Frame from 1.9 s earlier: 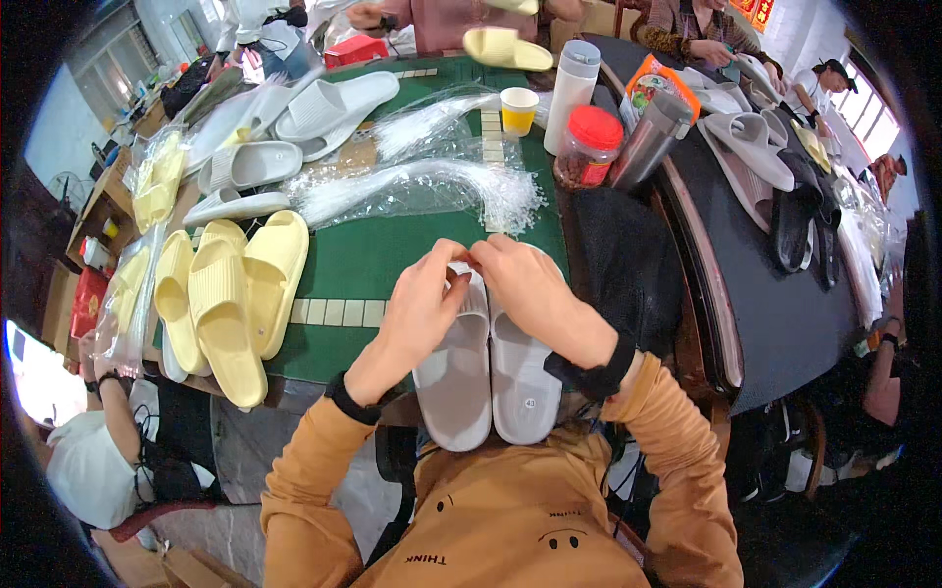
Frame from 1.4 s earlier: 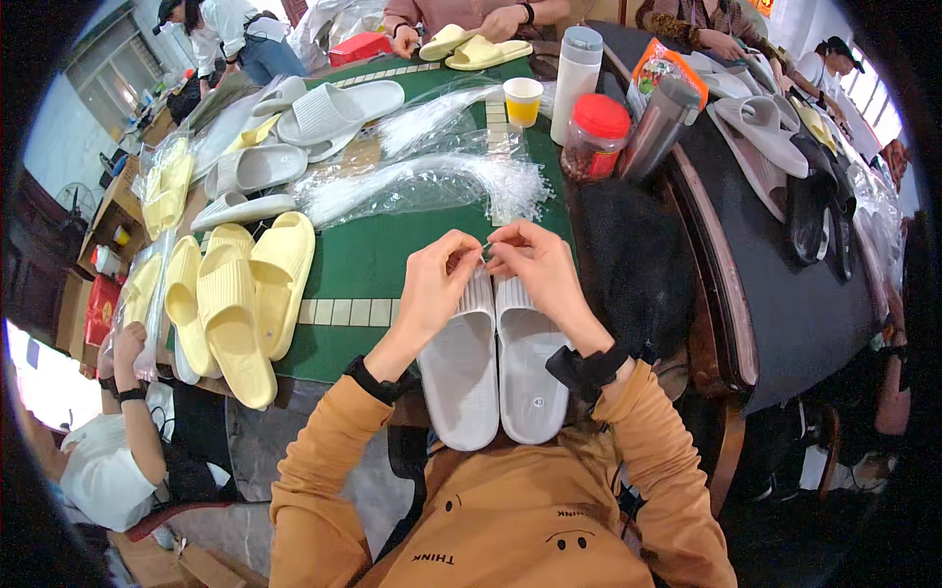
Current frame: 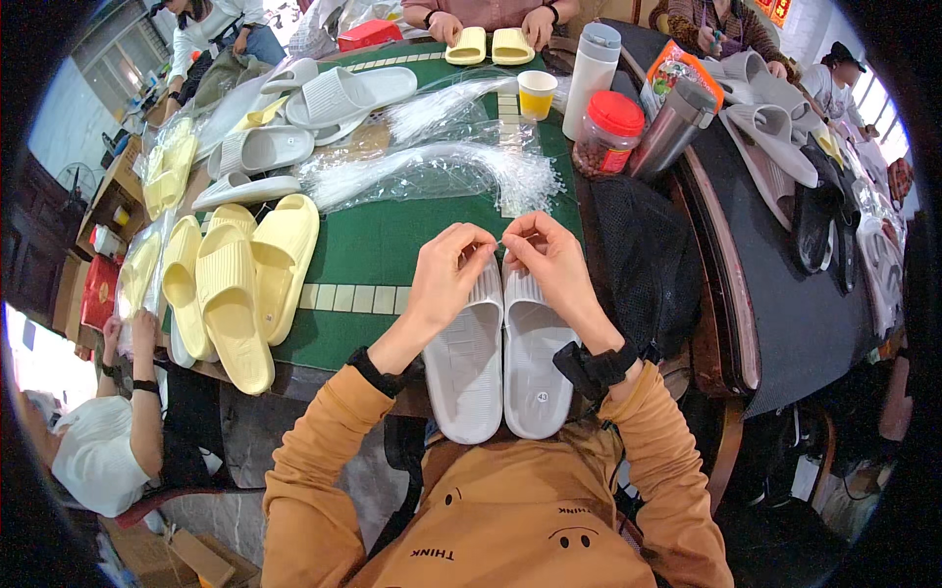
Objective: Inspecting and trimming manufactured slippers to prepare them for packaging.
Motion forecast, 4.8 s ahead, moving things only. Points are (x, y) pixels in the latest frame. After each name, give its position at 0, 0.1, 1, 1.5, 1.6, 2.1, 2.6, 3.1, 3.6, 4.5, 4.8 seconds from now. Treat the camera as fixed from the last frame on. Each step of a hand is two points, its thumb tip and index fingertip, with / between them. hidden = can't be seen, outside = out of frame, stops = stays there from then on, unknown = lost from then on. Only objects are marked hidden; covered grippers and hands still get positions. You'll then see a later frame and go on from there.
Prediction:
light grey slipper (left foot): (464, 347) (464, 347) (464, 347) (464, 347) (464, 347) (464, 347) (464, 347) (459, 339) (466, 338) (467, 328) (450, 335)
black slipper (left foot): (814, 218) (814, 218) (814, 218) (814, 218) (814, 218) (814, 218) (814, 218) (814, 218) (814, 218) (858, 240) (828, 278)
black slipper (right foot): (846, 231) (846, 231) (846, 231) (846, 231) (846, 231) (846, 231) (846, 231) (846, 231) (846, 231) (893, 229) (886, 241)
left hand: (488, 249)/(488, 244) (487, 248)/(487, 243) (487, 250)/(485, 245) (484, 252)/(482, 247) (486, 252)/(484, 246) (481, 247)/(482, 245) (479, 244)/(478, 213) (517, 309)/(532, 275) (505, 313)/(523, 285) (529, 364)/(529, 316) (519, 361)/(512, 314)
right hand: (504, 242)/(506, 240) (506, 243)/(506, 240) (506, 243)/(508, 241) (507, 243)/(509, 241) (505, 245)/(507, 243) (528, 227)/(525, 221) (554, 209)/(550, 211) (842, 244)/(836, 219) (843, 242)/(839, 244) (875, 292)/(874, 277) (886, 340)/(875, 313)

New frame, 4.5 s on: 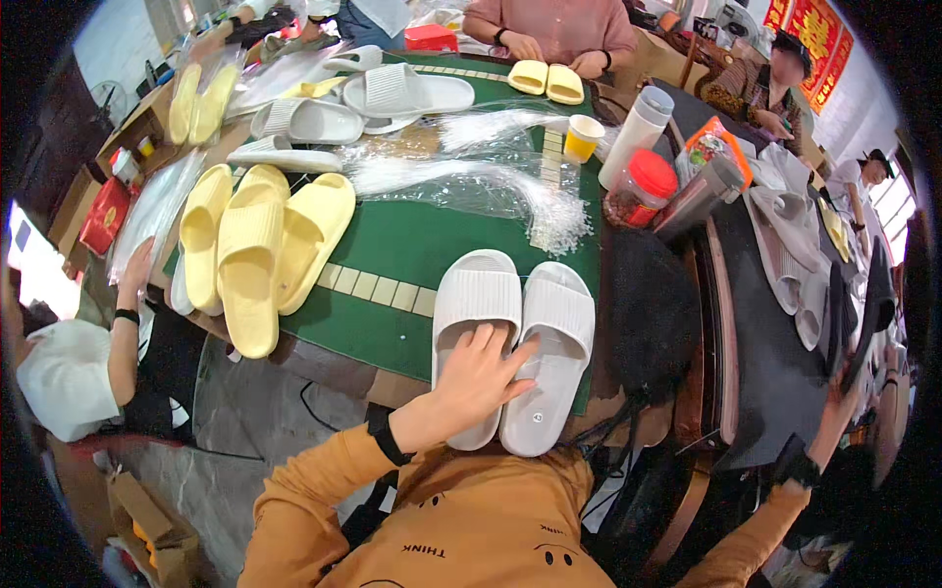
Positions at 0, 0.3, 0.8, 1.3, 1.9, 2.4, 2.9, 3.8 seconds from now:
light grey slipper (left foot): (474, 341) (458, 345) (299, 263) (268, 245) (274, 252) stops
light grey slipper (right foot): (549, 357) (535, 360) (370, 296) (334, 269) (341, 273) stops
black slipper (left foot): (839, 316) (805, 347) (744, 315) (542, 294) (468, 340) (456, 338) (479, 352) (489, 348)
black slipper (right foot): (874, 309) (866, 320) (768, 306) (598, 274) (579, 314) (566, 356) stops
left hand: (522, 385)/(531, 341) (513, 381)/(516, 336) (344, 301)/(347, 269) (304, 276)/(309, 237) (442, 346)/(429, 288) (424, 334)/(425, 286) (449, 354)/(451, 304) (497, 433)/(506, 419)
right hand: (849, 366)/(850, 352) (854, 409)/(846, 384) (757, 409)/(765, 380) (601, 361)/(595, 344) (594, 294)/(602, 263) (588, 325)/(588, 290) (614, 314)/(600, 282) (630, 464)/(598, 480)

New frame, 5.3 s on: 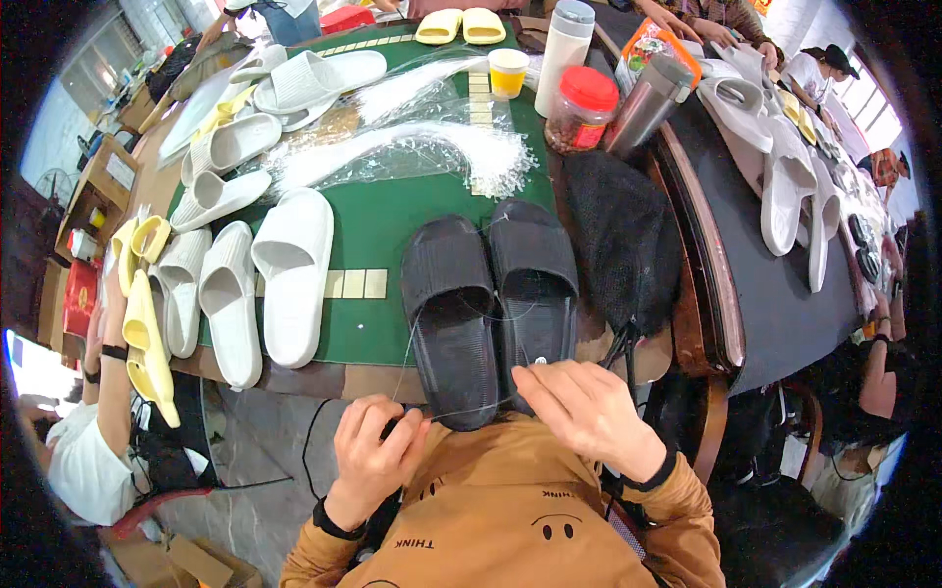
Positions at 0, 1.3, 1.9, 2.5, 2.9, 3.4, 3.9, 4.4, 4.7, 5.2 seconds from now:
black slipper (right foot): (534, 298) (534, 296) (530, 301) (527, 319) stops
thin clear plastic tie: (468, 410) (487, 307) (489, 296) (481, 229) (473, 219) (467, 224) (474, 217) stops
left hand: (421, 424)/(415, 418) (503, 377)/(521, 322) (509, 366)/(506, 307) (508, 358)/(507, 309) (491, 354)/(498, 314) (469, 230)/(473, 213) (462, 217)/(467, 217) (469, 222)/(468, 220) stops
right hand: (543, 403)/(527, 368) (528, 306)/(528, 287) (529, 325)/(522, 301) (472, 200)/(474, 202) (476, 194)/(471, 198) (479, 220)/(471, 216) (490, 207)/(478, 197) (483, 217)/(479, 213) stops

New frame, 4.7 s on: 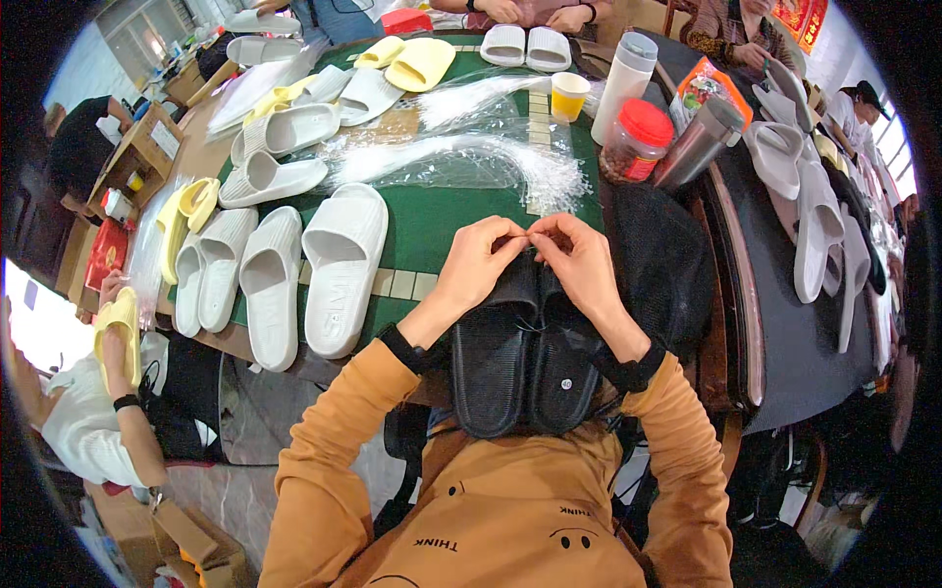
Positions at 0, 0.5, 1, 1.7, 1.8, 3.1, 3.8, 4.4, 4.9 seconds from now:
black slipper (left foot): (493, 341) (493, 341) (493, 341) (493, 341) (493, 341) (501, 329) (490, 319) (492, 320) (473, 330)
light grey ribbed slipper (left foot): (817, 232) (817, 232) (817, 232) (817, 232) (817, 232) (828, 237) (816, 281) (774, 308) (782, 293)
light grey ribbed slipper (right foot): (852, 279) (852, 279) (852, 279) (852, 279) (852, 279) (852, 279) (854, 291) (826, 290) (824, 263)
thin clear plastic tie: (527, 237) (529, 237) (530, 238) (531, 240) (533, 240) (546, 237) (546, 237) (547, 240) (550, 253)
left hand: (524, 240)/(521, 236) (524, 240)/(519, 237) (523, 242)/(521, 237) (524, 240)/(524, 237) (525, 241)/(525, 237) (492, 256)/(500, 232) (523, 381)/(543, 338) (553, 372)/(545, 316) (534, 381)/(535, 328)
right hand: (536, 235)/(535, 233) (537, 237)/(532, 232) (536, 240)/(539, 237) (534, 244)/(541, 240) (534, 244)/(540, 239) (798, 257)/(822, 236) (799, 372)/(816, 321) (813, 341)/(811, 318) (810, 300)/(810, 286)

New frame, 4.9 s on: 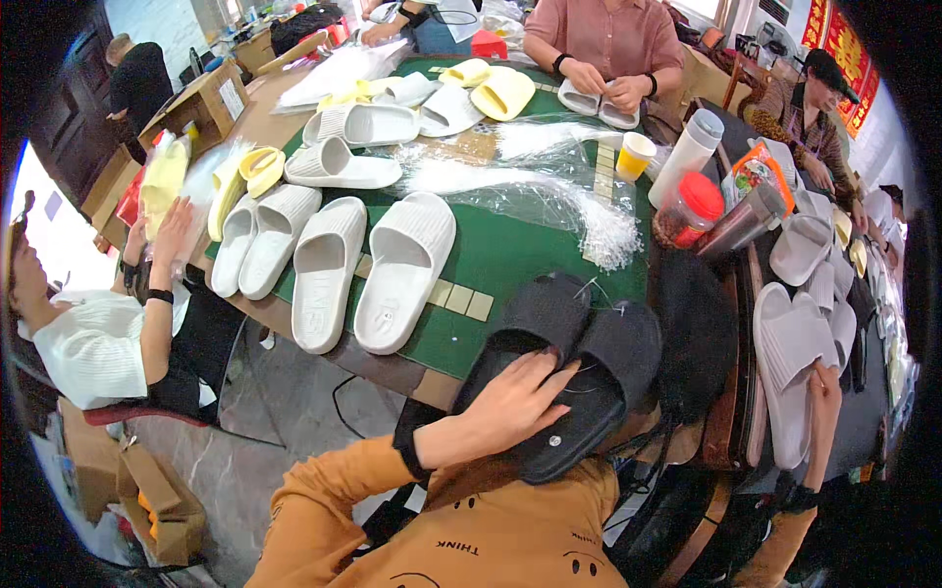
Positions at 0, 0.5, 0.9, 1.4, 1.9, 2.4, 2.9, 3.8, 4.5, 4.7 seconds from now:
black slipper (left foot): (518, 353) (289, 200) (293, 219) stops
black slipper (right foot): (593, 391) (331, 232) (348, 241) stops
light grey ribbed slipper (left foot): (790, 367) (690, 354) (578, 336) (578, 336) (578, 336) (578, 336) (578, 336) (578, 336) (573, 348) (545, 346)
light grey ribbed slipper (right foot): (832, 345) (757, 343) (662, 337) (662, 337) (662, 337) (662, 337) (662, 337) (662, 337) (646, 359) (633, 376)
stack of clear plastic bags: hidden (848, 369) (778, 459) (812, 456) (822, 460) (800, 379) outside (254, 161) (281, 139) (281, 139)
left hand: (562, 410)/(575, 361) (292, 243)/(294, 214) (654, 567)/(779, 466) (729, 524)/(810, 521) (734, 525)/(807, 488) (786, 513)/(858, 476) outside (255, 180)/(259, 151) (536, 347)/(550, 293) (509, 332)/(537, 285)
right hand: (813, 380)/(815, 367) (783, 440)/(788, 436) (736, 324)/(745, 325) (805, 442)/(808, 441) (825, 447)/(827, 444) (692, 257)/(688, 246) outside (676, 341)/(659, 316) (678, 357)/(690, 312) (668, 372)/(681, 324)

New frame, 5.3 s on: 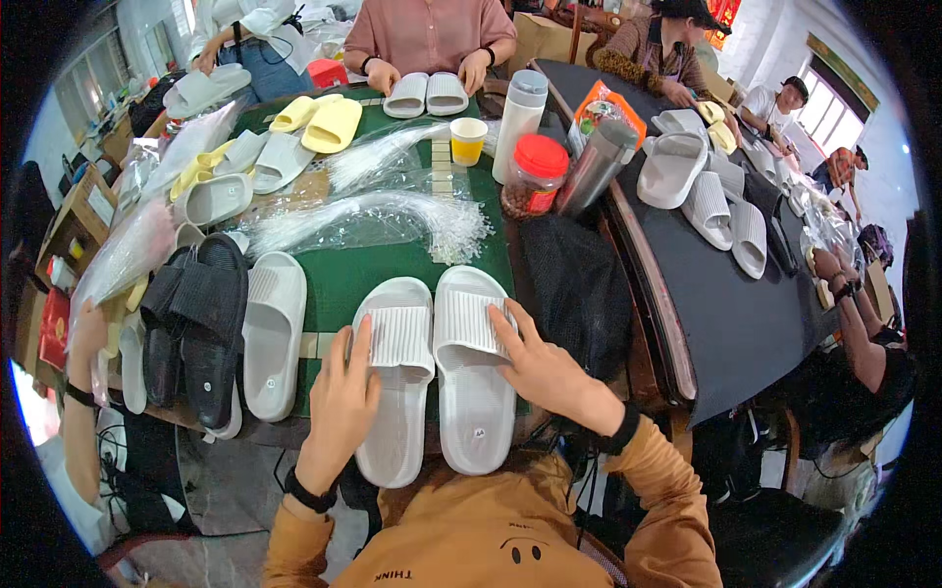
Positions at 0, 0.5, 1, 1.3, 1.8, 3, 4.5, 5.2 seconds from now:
light grey ribbed slipper (left foot): (395, 379) (409, 372) (419, 374) stops
light grey ribbed slipper (right foot): (474, 367) (497, 362) stops
thin clear plastic tie: hidden hidden (475, 219) (475, 225) (480, 220) (600, 311) (458, 403) (464, 380)
left hand: (364, 379)/(359, 324) (429, 419)/(401, 357) (394, 386)/(392, 333) (399, 247)/(398, 217) (411, 230)/(402, 201) (458, 248)/(472, 220) (422, 415)/(408, 410) (459, 399)/(441, 354)
right hand: (510, 365)/(497, 310) (501, 229)/(499, 220) (489, 227)/(487, 223) (487, 228)/(487, 226) (495, 220)/(497, 222) (750, 347)/(753, 316) (498, 399)/(506, 351) (468, 403)/(485, 338)

